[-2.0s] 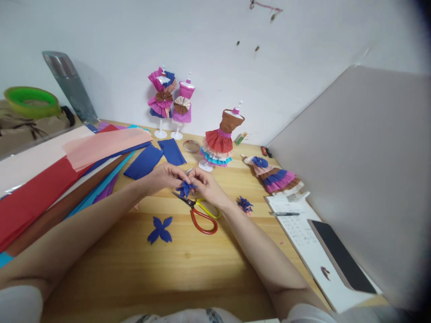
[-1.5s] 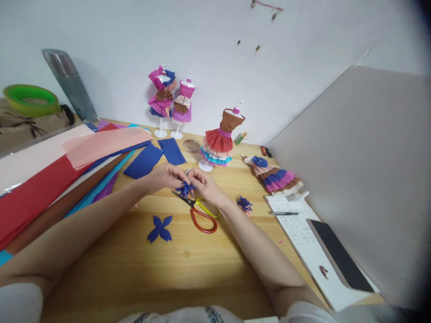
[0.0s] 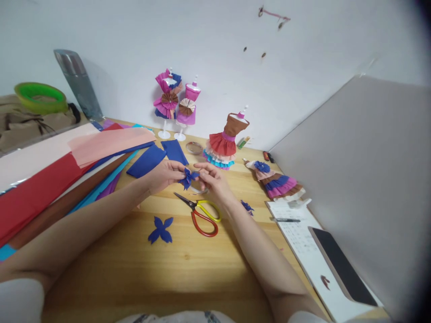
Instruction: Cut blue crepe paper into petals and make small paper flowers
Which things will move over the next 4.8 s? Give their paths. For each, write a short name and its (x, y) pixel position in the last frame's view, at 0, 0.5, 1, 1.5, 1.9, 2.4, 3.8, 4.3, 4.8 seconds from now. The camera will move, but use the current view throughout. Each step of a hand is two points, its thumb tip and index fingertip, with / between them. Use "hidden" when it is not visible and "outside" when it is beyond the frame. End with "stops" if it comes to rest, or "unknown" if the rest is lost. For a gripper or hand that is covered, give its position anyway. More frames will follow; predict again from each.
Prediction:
left hand: (189, 178)/(190, 174) (192, 178)/(195, 178) (188, 185)/(199, 180) (185, 187)/(201, 183) (187, 188)/(202, 183) (187, 187)/(200, 183) (196, 181)/(203, 175) (194, 171)/(193, 178) (195, 174)/(195, 173)
right hand: (198, 172)/(195, 167) (197, 177)/(197, 175) (204, 173)/(203, 167) (198, 179)/(196, 182) (200, 175)/(199, 177) (197, 187)/(194, 185) (204, 177)/(208, 182) (197, 180)/(199, 183) (198, 177)/(200, 183)

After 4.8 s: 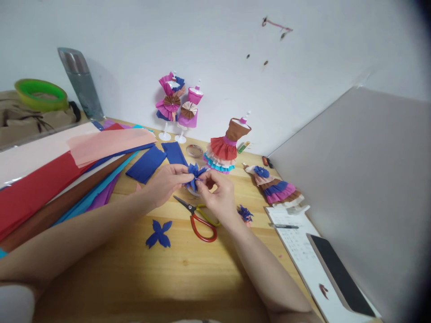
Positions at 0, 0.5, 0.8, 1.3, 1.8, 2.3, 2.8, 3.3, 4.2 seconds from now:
left hand: (197, 178)/(196, 177) (198, 178)/(200, 176) (196, 175)/(198, 172) (199, 180)/(199, 172) (198, 179)/(197, 174) (194, 181)/(200, 178) (189, 181)/(197, 184) (196, 186)/(201, 183) (195, 184)/(200, 181)

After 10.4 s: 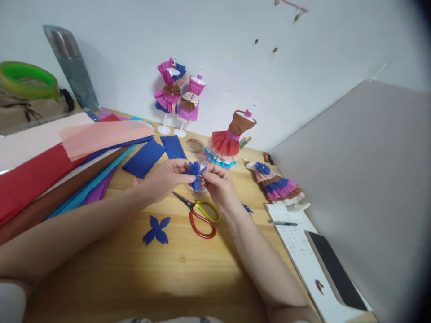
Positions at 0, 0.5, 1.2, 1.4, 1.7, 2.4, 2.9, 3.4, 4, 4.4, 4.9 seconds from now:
blue crepe paper flower: (196, 172) (194, 170) (194, 169) (196, 172) (195, 173) (197, 180) (194, 174) (196, 183) (172, 212) (158, 217) (156, 219)
left hand: (199, 179)/(198, 174) (198, 177)/(195, 169) (196, 176)/(197, 169) (197, 179)/(199, 173) (197, 180)/(199, 175) (199, 187)/(205, 175) (192, 174)/(203, 152) (194, 182)/(209, 158) (171, 217)/(180, 189) (158, 203)/(164, 195) (150, 206)/(162, 200)
right hand: (202, 172)/(206, 177) (201, 172)/(205, 178) (207, 170)/(206, 165) (212, 167)/(202, 169) (200, 174)/(200, 171) (206, 167)/(205, 174) (196, 179)/(199, 179) (200, 187)/(199, 182) (168, 212)/(178, 212) (152, 223)/(163, 223) (152, 221)/(162, 220)

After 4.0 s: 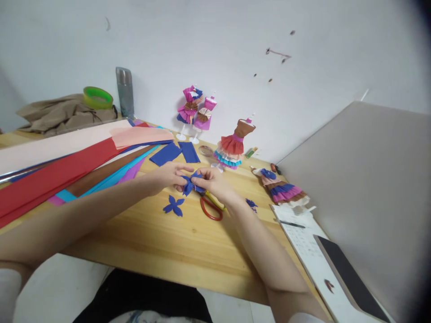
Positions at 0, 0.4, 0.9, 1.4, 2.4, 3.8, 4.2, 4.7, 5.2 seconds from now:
blue crepe paper flower: (191, 184) (179, 187) (179, 187) (183, 179) (184, 181) (184, 180) (183, 180) (182, 183) (180, 185)
left hand: (190, 186)/(197, 172) (180, 178)/(184, 176) (176, 175)/(183, 176) (173, 169)/(176, 174) (179, 176)/(181, 175) (180, 182)/(179, 178) (182, 187)/(185, 180) (180, 181)/(181, 183) (181, 181)/(180, 186)
right hand: (189, 179)/(195, 184) (178, 185)/(184, 190) (177, 184)/(182, 190) (183, 177)/(187, 182) (190, 183)/(183, 183) (185, 179)/(185, 184) (186, 180)/(184, 185) (179, 182)/(186, 187) (179, 182)/(183, 188)

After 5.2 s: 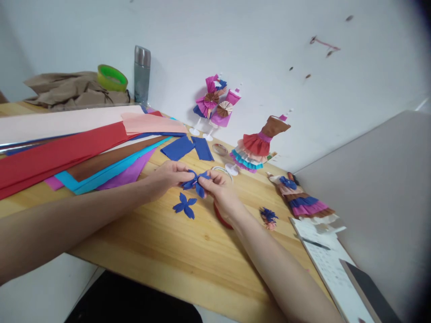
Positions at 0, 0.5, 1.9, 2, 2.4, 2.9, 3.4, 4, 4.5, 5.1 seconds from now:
blue crepe paper flower: (197, 181) (196, 182) (187, 167) (187, 167) (192, 177) (192, 182) (191, 183) (191, 183) (190, 184) (189, 180)
left hand: (198, 177)/(196, 183) (195, 185)/(196, 180) (190, 168)/(187, 165) (189, 168)/(186, 165) (192, 177)/(192, 176) (191, 180)/(191, 180) (190, 182)/(191, 180) (190, 182)/(191, 180) (188, 182)/(191, 181) (189, 178)/(188, 176)
right hand: (196, 177)/(199, 185) (194, 178)/(199, 186) (189, 198)/(188, 201) (187, 201)/(185, 205) (196, 183)/(195, 185) (197, 182)/(196, 189) (196, 182)/(192, 186) (195, 182)/(194, 188) (194, 185)/(188, 189) (196, 199)/(198, 204)

